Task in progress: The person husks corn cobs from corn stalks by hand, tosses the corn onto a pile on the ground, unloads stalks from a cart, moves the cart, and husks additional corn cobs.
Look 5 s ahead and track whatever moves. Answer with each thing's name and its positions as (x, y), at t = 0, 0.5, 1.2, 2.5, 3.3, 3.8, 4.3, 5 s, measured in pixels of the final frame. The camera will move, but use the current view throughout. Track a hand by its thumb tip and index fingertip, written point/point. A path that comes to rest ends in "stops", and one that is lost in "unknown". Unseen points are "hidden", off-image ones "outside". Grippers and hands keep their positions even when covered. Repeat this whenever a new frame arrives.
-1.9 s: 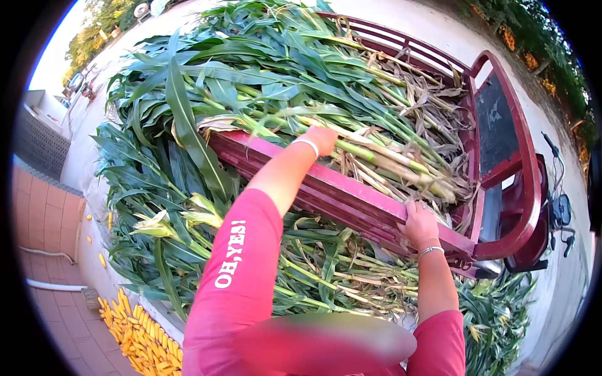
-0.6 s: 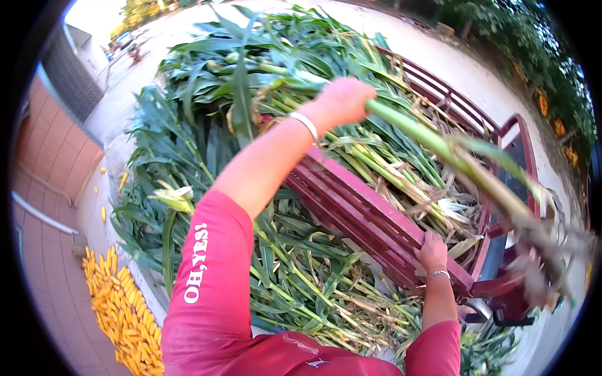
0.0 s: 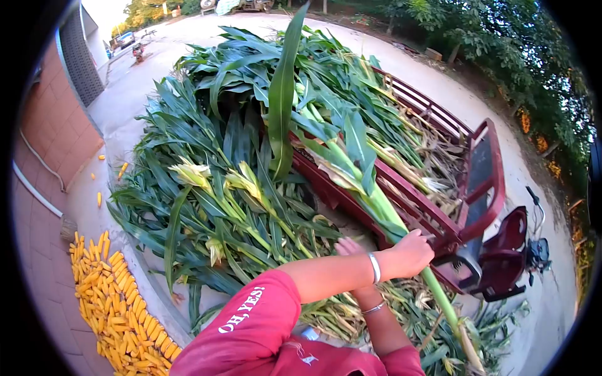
leafy corn stalk: (372, 197) (367, 264) (316, 269) (325, 300) (212, 280) (220, 295) (231, 283) (236, 291)
yellow corn cob: hidden hidden hidden (310, 257) (238, 296) (238, 292) (245, 276) (247, 281)
leafy corn stalk with ear: hidden hidden (288, 212) (274, 283) hidden hidden hidden hidden
left hand: (421, 263)/(419, 263) (423, 354)/(431, 338) (279, 199)/(308, 198) (284, 305)/(274, 271) (226, 267)/(227, 242) (211, 245)/(220, 234) (210, 217)/(223, 213) (201, 240)/(210, 250)
right hand: (336, 262)/(337, 248) (369, 287)/(380, 282) outside (318, 317)/(314, 273) (290, 289)/(292, 268) (228, 256)/(229, 232) (222, 241)/(223, 221) (221, 229)/(222, 229)

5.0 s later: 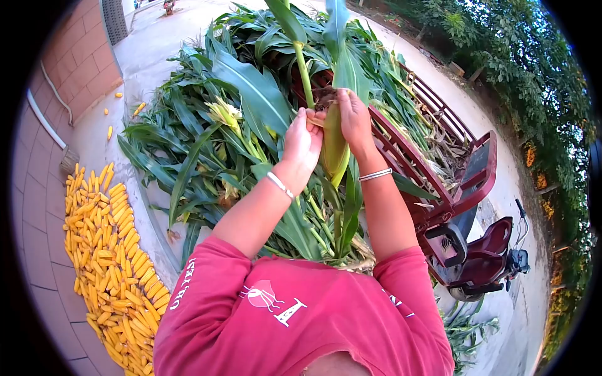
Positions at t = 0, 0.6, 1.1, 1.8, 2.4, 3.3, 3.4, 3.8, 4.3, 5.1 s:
leafy corn stalk: (320, 150) (256, 213) (261, 196) (242, 215) (228, 166) (257, 167) (258, 171) (257, 170) (233, 166) (233, 162)
yellow corn cob: (334, 141) (297, 222) (301, 197) (302, 216) (291, 194) (315, 194) (316, 201) (316, 205) (305, 204) (306, 192)
left hand: (302, 109)/(312, 114) (293, 215)/(294, 228) (324, 203)/(319, 220) (265, 222)/(273, 233) (285, 170)/(290, 170) (310, 152)/(320, 164) (316, 159)/(325, 173) (323, 172)/(320, 183) (319, 152)/(324, 157) (324, 176)/(318, 170)
right hand: (343, 90)/(332, 97) (364, 147)/(354, 158) (292, 182)/(292, 174) (318, 187)/(309, 188) (316, 171)/(313, 174) (310, 230)/(311, 210) (306, 235)/(311, 218) (310, 232)/(317, 220) (307, 230)/(318, 220) (294, 216)/(301, 208)

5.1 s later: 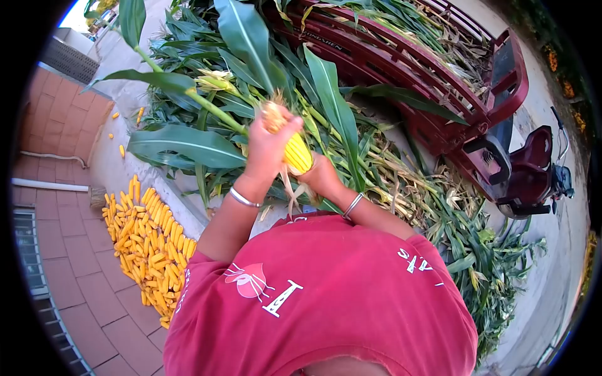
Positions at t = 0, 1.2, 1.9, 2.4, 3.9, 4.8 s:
leafy corn stalk: (235, 125) (255, 145) stops
yellow corn cob: (290, 143) (308, 172) (299, 172) (285, 166) (278, 172) (317, 159)
pale corn husk: hidden (302, 139) (266, 119) (268, 128) (225, 106) (244, 142)
left hand: (299, 120)/(289, 115) (311, 195)/(313, 174) (246, 134)/(260, 137) (284, 145)/(287, 136) (223, 108)/(242, 121) (287, 136)/(279, 128)
right hand: (289, 172)/(298, 159) (305, 136)/(289, 138) (285, 179)/(285, 155) (289, 184)/(292, 131) (283, 179)/(269, 170) (309, 164)/(313, 152)

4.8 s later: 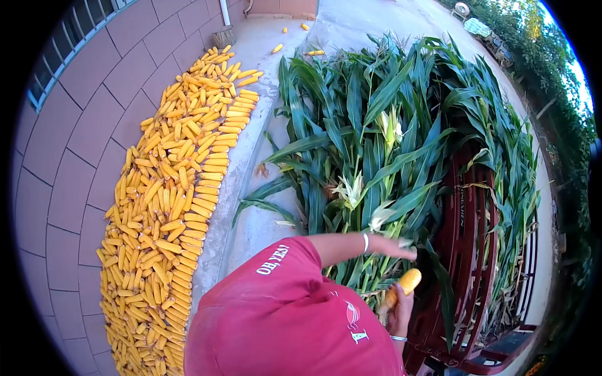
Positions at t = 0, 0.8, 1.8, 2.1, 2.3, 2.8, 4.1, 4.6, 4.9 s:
leafy corn stalk with ear: hidden (404, 233) (397, 235) (409, 239) (423, 247) (441, 264) (448, 258) (444, 258) (440, 258)
left hand: (411, 258)/(406, 240) (294, 151)/(299, 153) (400, 228)/(395, 223) (402, 239)/(397, 233) (411, 245)/(403, 240) (407, 242)/(407, 248) (450, 214)/(452, 216) (448, 213)/(453, 221) (441, 211)/(448, 217)
right hand: (397, 284)/(403, 279) (369, 306)/(367, 305) (309, 327)/(309, 328) (372, 300)/(375, 299) (403, 274)/(414, 272) (422, 273)/(429, 264) (423, 276)/(426, 260) (420, 275)/(424, 262) (418, 275)/(424, 262)

